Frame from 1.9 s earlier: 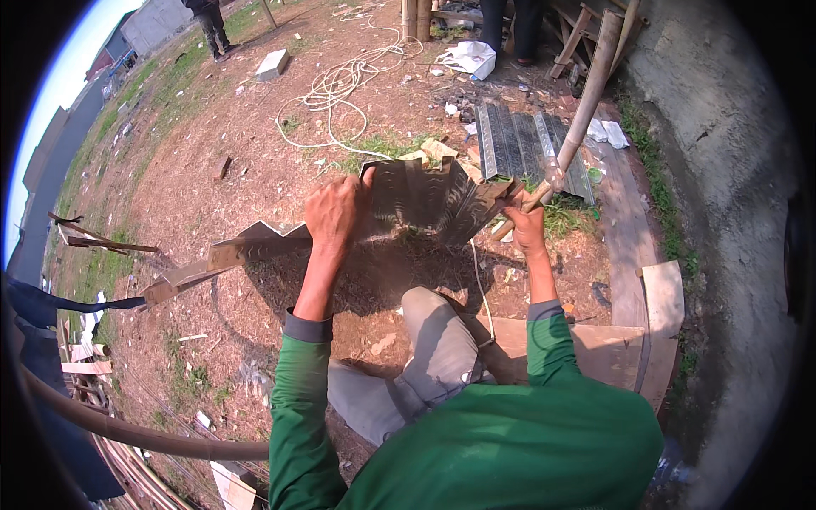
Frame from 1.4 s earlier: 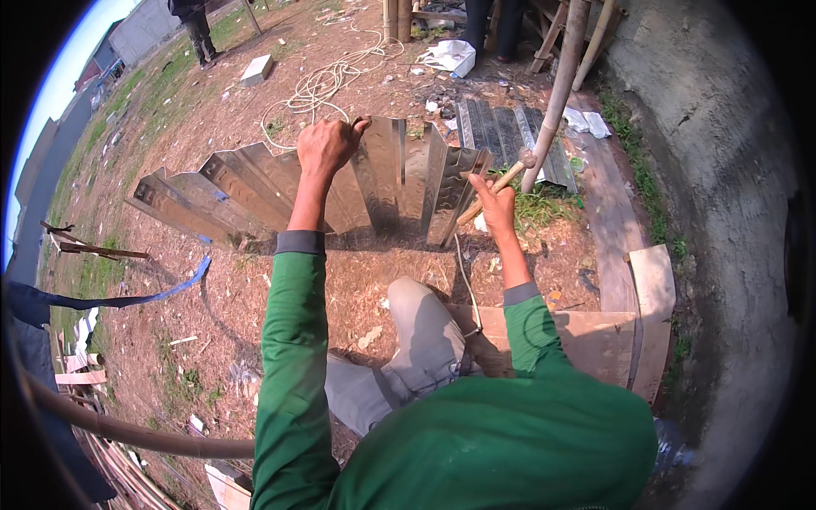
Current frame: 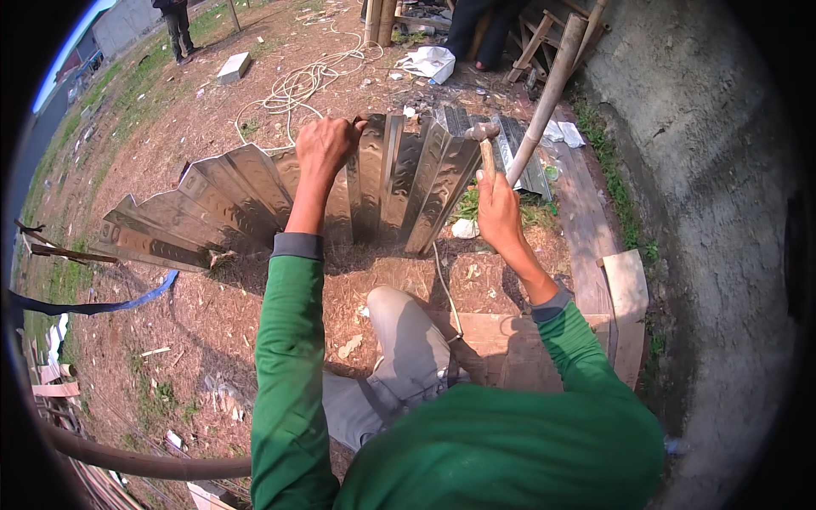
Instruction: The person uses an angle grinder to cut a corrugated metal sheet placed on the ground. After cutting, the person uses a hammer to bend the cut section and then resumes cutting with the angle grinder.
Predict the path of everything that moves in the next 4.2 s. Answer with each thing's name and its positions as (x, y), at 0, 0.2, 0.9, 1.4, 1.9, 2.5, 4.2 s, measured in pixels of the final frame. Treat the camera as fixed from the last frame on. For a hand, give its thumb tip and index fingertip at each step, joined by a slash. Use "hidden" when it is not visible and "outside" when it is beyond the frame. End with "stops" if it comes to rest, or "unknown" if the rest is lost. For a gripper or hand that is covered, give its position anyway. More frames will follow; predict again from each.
corrugated metal sheet: (325, 198) (325, 199) (300, 194) (292, 205) (287, 180) (306, 180) (275, 298)
wooden-handled hammer: (487, 156) (533, 141) (459, 229) (506, 196) (482, 154) (404, 34) (508, 293)
left hand: (367, 123)/(336, 139) (367, 123)/(336, 141) (372, 126)/(343, 141) (373, 136)/(340, 153) (357, 112)/(332, 96) (405, 233)/(369, 209) (323, 439)/(323, 429)
right hand: (482, 167)/(486, 179) (514, 164)/(515, 174) (458, 225)/(468, 219) (489, 186)/(493, 165) (459, 153)/(458, 153) (390, 51)/(401, 66) (505, 297)/(482, 280)

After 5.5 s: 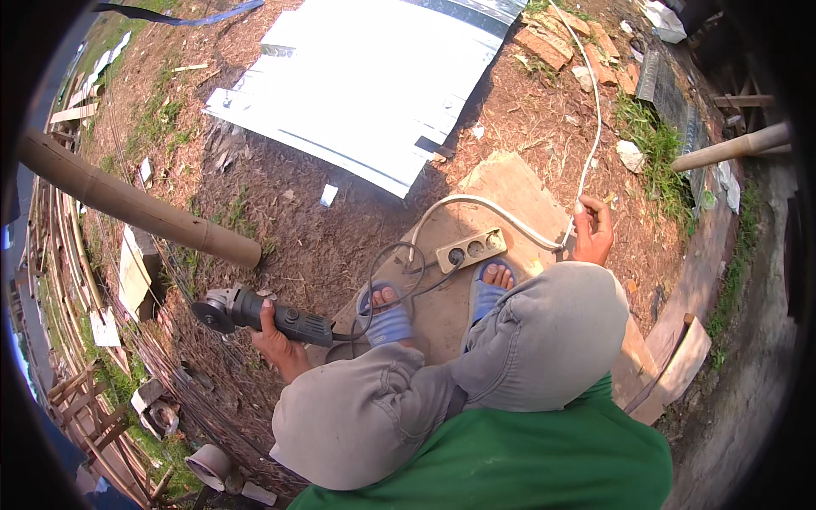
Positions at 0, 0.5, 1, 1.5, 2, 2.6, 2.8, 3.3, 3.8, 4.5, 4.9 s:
gray angle grinder: (261, 316) (406, 120) (545, 22) (510, 27) (500, 90) (576, 184) (478, 221) (419, 220) (414, 216) stops
left hand: (267, 304)/(264, 303) (376, 182)/(360, 136) (409, 204)/(403, 173) (488, 115)/(469, 90) (381, 128)/(383, 122) (356, 139)/(357, 127) stops
right hand: (575, 213)/(579, 206) (394, 232)/(384, 169) (501, 68)/(452, 60) (492, 37)/(469, 46) (484, 118)/(481, 128) (535, 216)/(530, 215) (426, 254)/(443, 251) (387, 248)/(399, 256) (383, 242)/(399, 251) stops

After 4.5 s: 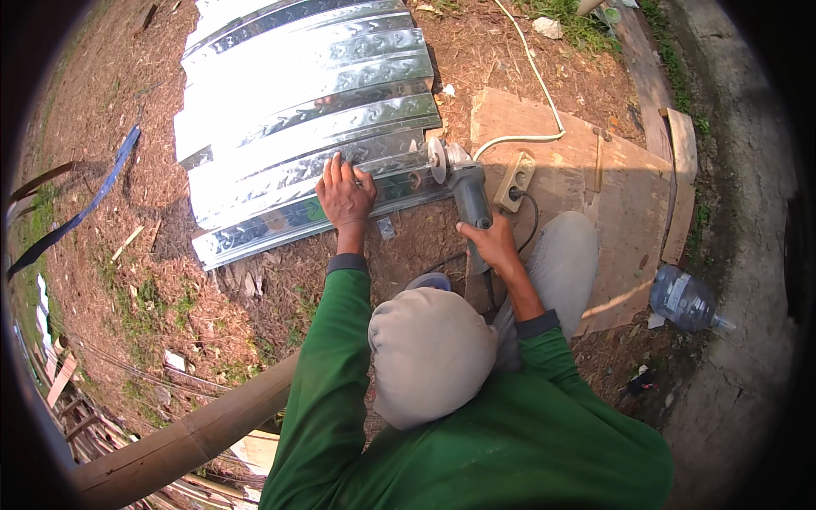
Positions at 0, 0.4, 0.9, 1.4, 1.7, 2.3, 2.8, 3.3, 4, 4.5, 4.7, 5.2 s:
gray angle grinder: (467, 187) (465, 185) (465, 181) (466, 185) (467, 189) (489, 205) (497, 197) (502, 190) (513, 195) (677, 190) (649, 201) (610, 256)
right hand: (458, 225)/(468, 222) (459, 222)/(469, 220) (461, 220)/(470, 219) (461, 225)/(473, 219) (463, 228)/(475, 219) (478, 235)/(481, 237) (483, 223)/(480, 229) (489, 208)/(474, 212) (479, 215)/(475, 217) (673, 178)/(646, 162) (643, 206)/(626, 197) (568, 251)/(562, 255)

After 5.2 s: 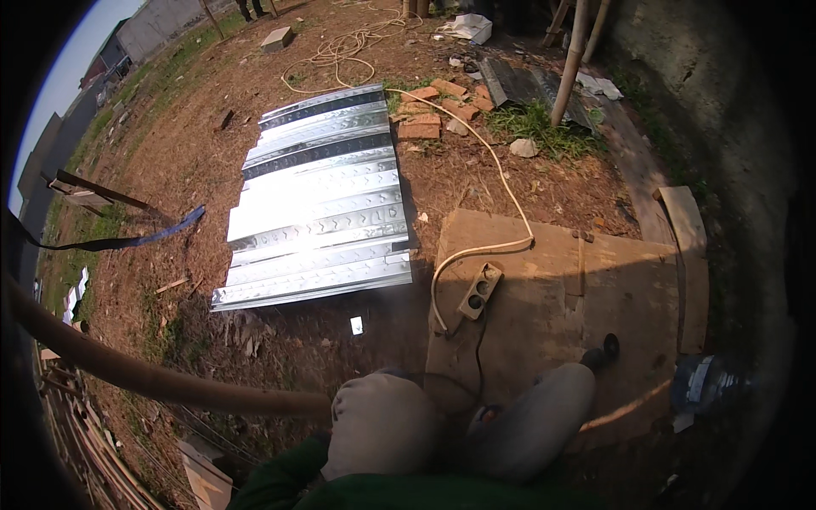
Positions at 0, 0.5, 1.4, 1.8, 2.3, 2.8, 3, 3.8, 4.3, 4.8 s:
small metal offcut: hidden hidden (400, 257) (404, 258) (402, 259) (405, 262) (401, 258) (393, 254) (390, 262) (446, 190)
left hand: (394, 391)/(384, 386) (393, 391)/(380, 386) (420, 402)/(413, 397) stops
right hand: (565, 367)/(562, 373) (563, 389)/(561, 397) (437, 239)/(446, 245) (418, 253)/(430, 263) (410, 250)/(416, 253) (416, 255)/(423, 260) (407, 250)/(411, 256) (398, 252)/(406, 254) (393, 261)/(398, 263) (449, 203)/(452, 216)

